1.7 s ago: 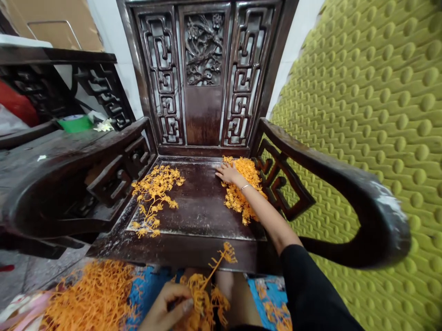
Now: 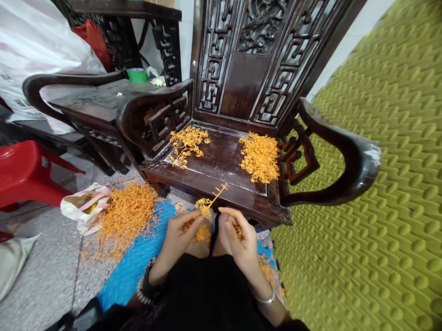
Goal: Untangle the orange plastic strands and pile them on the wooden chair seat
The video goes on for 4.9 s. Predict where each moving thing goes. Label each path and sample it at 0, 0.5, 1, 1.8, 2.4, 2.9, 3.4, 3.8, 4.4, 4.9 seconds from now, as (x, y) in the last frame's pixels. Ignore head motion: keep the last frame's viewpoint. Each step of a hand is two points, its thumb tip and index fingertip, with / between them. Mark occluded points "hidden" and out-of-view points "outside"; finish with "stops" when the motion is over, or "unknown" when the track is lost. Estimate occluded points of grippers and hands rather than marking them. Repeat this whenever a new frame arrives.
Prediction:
branched orange plastic strand: (204, 213) (208, 245) (207, 251) (200, 215) (202, 208) (199, 224) (210, 222) (206, 229) (207, 258) (186, 235)
small orange plastic tufts: (238, 230) (234, 228) (341, 224) (272, 168) hidden hidden hidden hidden hidden hidden
left hand: (202, 218)/(206, 216) (214, 245)/(216, 251) (211, 244)/(219, 254) (184, 196)/(188, 189) (196, 202)/(196, 190) (184, 202)/(185, 209) (205, 213)/(205, 218) (205, 224)/(204, 210) (209, 257)/(218, 235) (173, 228)/(185, 214)
right hand: (224, 220)/(218, 209) (224, 216)/(224, 231) (349, 215)/(314, 233) (262, 174)/(269, 163) (223, 204)/(219, 183) (203, 225)/(207, 227) (226, 206)/(225, 210) (205, 222)/(204, 223) (245, 228)/(244, 244) (314, 201)/(308, 223)

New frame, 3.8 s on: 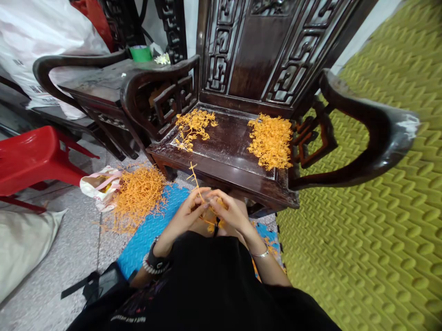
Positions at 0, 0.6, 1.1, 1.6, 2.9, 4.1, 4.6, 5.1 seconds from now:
branched orange plastic strand: (211, 207) (210, 230) (191, 210) (198, 198) (166, 209) (219, 225) (218, 201) (220, 218)
small orange plastic tufts: hidden hidden hidden hidden hidden hidden (238, 192) (330, 186)
left hand: (209, 202)/(209, 190) (212, 229)/(222, 212) (178, 203)/(190, 192) (175, 187)/(186, 176) (155, 203)/(164, 195) (211, 217)/(200, 240) (222, 203)/(216, 223) (218, 210)/(202, 228)
right hand: (210, 200)/(208, 202) (249, 204)/(246, 219) (327, 177)/(317, 201) (262, 148)/(269, 139) unknown

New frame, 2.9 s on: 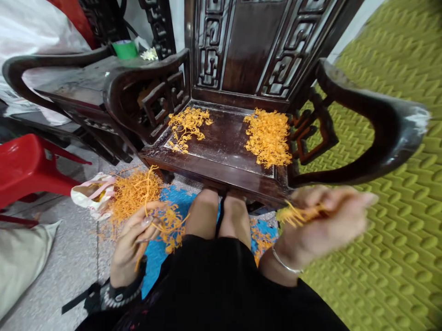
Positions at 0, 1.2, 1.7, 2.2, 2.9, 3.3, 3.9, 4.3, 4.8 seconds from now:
branched orange plastic strand: (163, 223) (221, 238) (218, 212) (222, 230) (213, 207) (216, 224) (202, 213) (151, 197) (141, 195)
small orange plastic tufts: hidden hidden (239, 202) (340, 196) (245, 205) (299, 156) (281, 157) (278, 162) hidden
left hand: (150, 218)/(160, 208) (212, 231)/(201, 256) (222, 214)/(217, 235) (218, 222)/(203, 241) (220, 207)/(217, 224) (199, 210)/(200, 237) (194, 197)/(203, 204) (142, 183)/(154, 183) (136, 182)/(142, 182)

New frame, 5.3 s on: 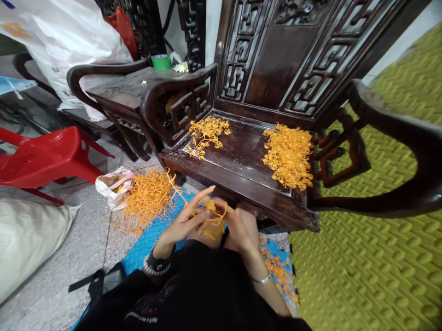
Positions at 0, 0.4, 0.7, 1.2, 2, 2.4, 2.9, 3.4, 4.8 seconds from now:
branched orange plastic strand: (209, 213) (206, 224) (223, 222) (224, 226) (202, 225) (211, 201) (208, 205) (205, 249) (199, 223)
left hand: (209, 211)/(213, 188) (214, 213)/(219, 196) (234, 217)/(247, 200) (226, 210)/(240, 196) (202, 204)/(213, 197) (184, 183)/(184, 172) (191, 186)/(193, 186) (136, 178)/(150, 173) (186, 200)/(186, 220)
right hand: (234, 206)/(209, 203) (241, 198)/(236, 202) (299, 204)/(284, 197) (293, 204)/(278, 207) unknown

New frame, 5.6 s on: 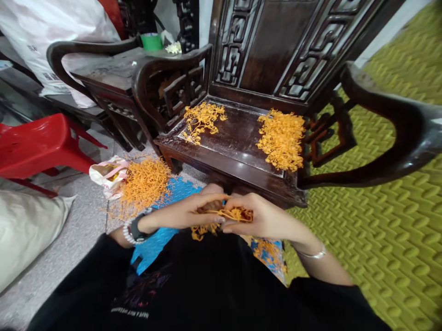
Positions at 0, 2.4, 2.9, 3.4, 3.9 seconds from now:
branched orange plastic strand: (220, 219) (183, 187) (245, 207) (218, 227) (224, 193)
small orange plastic tufts: hidden (371, 210) (318, 225) (266, 240) (272, 216)
left hand: (221, 217)/(236, 210) (182, 184)/(190, 188) (250, 218)/(240, 210) (219, 226)/(195, 222) (222, 200)/(243, 195)
right hand: (223, 228)/(228, 223) (394, 218)/(371, 221) (252, 221)/(266, 217) (275, 242)/(289, 249) (266, 217)/(275, 223)

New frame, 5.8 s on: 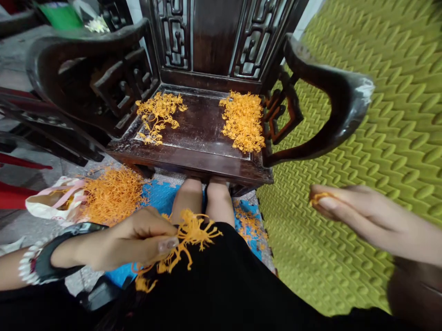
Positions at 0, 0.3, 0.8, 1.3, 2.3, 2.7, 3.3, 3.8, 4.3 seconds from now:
branched orange plastic strand: (185, 239) (191, 225) (194, 201) (193, 205) (167, 239) (115, 225) (71, 188) (47, 205) (150, 248)
small orange plastic tufts: (320, 199) (270, 150) (260, 111) hidden hidden hidden hidden hidden hidden
small orange plastic tufts: hidden hidden hidden hidden (198, 219) (239, 161) (265, 125) hidden hidden
left hand: (181, 238)/(148, 254) (204, 220)/(189, 241) (205, 195)/(204, 208) (194, 203)/(192, 216) (170, 229)/(173, 248) (111, 211)/(117, 216) (77, 169)/(73, 172) outside/(5, 186) (136, 230)/(148, 246)
right hand: (307, 202)/(314, 215) (262, 149)/(261, 155) (252, 112)/(251, 109) (209, 195)/(220, 210) (192, 210)/(216, 231) unknown

